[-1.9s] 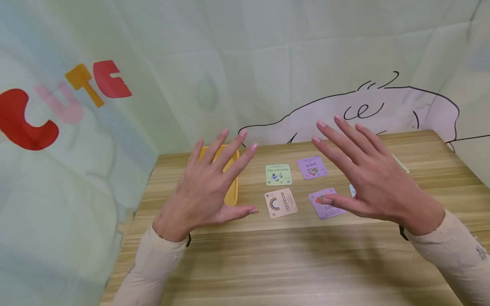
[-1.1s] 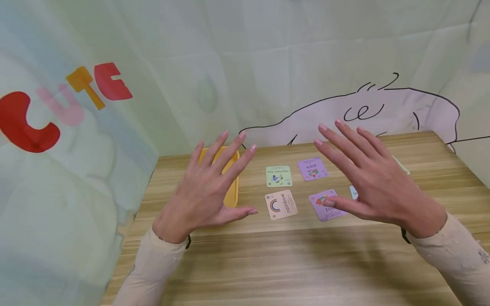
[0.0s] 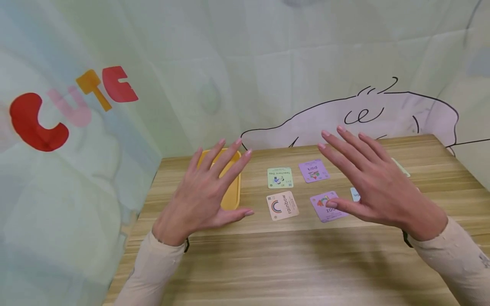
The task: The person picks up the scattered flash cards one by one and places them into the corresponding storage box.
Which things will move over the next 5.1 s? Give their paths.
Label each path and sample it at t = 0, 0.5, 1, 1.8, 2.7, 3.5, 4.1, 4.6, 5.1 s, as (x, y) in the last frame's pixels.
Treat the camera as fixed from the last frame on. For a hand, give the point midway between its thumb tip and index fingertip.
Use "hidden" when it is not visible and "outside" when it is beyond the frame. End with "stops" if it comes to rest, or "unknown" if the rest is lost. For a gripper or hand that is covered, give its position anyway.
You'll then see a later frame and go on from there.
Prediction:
left hand: (243, 181) (237, 185) (226, 192) (204, 195) unknown
right hand: (314, 174) (319, 174) (325, 176) (333, 172) (340, 169) (346, 170) (355, 172) (361, 173) (366, 172)

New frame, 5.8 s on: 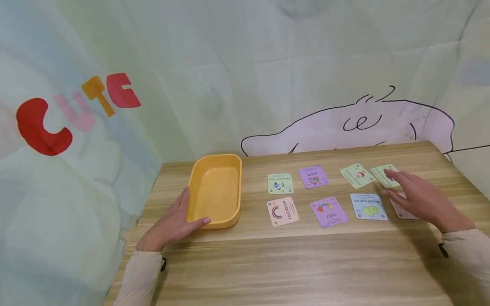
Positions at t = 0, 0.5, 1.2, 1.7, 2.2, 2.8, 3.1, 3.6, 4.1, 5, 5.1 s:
pink chick flash card: (404, 207) (404, 207) (404, 207) (404, 207) (409, 205) (410, 205) (411, 205) (412, 204) (412, 203) (404, 191) (403, 191)
right hand: (372, 183) (380, 191) (388, 200) (390, 199) (394, 198) (396, 198) (396, 196) (396, 197) (398, 191) (393, 182) (393, 181)

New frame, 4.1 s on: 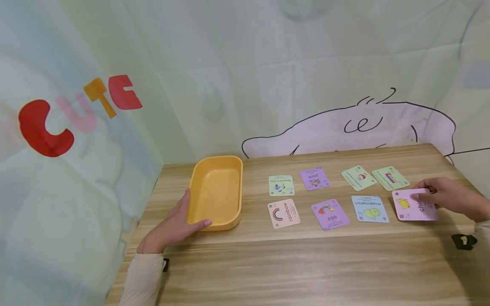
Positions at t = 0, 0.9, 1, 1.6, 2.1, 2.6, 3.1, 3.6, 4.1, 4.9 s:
pink chick flash card: (414, 205) (406, 193) (405, 192) (405, 191) (401, 188) (393, 187) (386, 185) (380, 184) (371, 183) (355, 180)
right hand: (399, 193) (395, 184) (394, 183) (392, 180) (387, 177) (380, 177) (371, 177) (366, 175) (359, 175) (344, 173)

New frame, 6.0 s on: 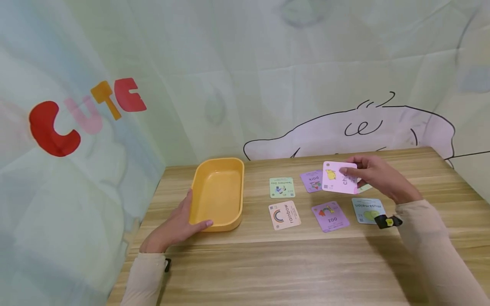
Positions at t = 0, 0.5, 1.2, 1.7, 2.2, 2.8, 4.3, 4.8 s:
pink chick flash card: (340, 178) (331, 178) (322, 179) (314, 180) (307, 182) (297, 183) (274, 189) (267, 192)
right hand: (330, 170) (322, 172) (313, 172) (305, 174) (298, 176) (289, 176) (266, 182) (259, 185)

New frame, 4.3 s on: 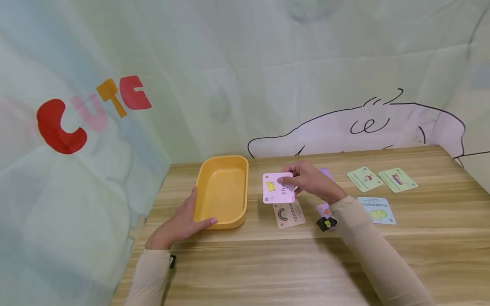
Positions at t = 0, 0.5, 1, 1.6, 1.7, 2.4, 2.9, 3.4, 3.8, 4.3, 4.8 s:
pink chick flash card: (279, 188) (272, 190) (265, 190) (257, 193) (256, 193) (247, 193) (242, 193) (238, 192) (233, 192) (230, 192) (227, 193)
right hand: (270, 181) (263, 183) (258, 183) (249, 186) (248, 186) (240, 187) (236, 188) (232, 186) (228, 187) (226, 187) (223, 187)

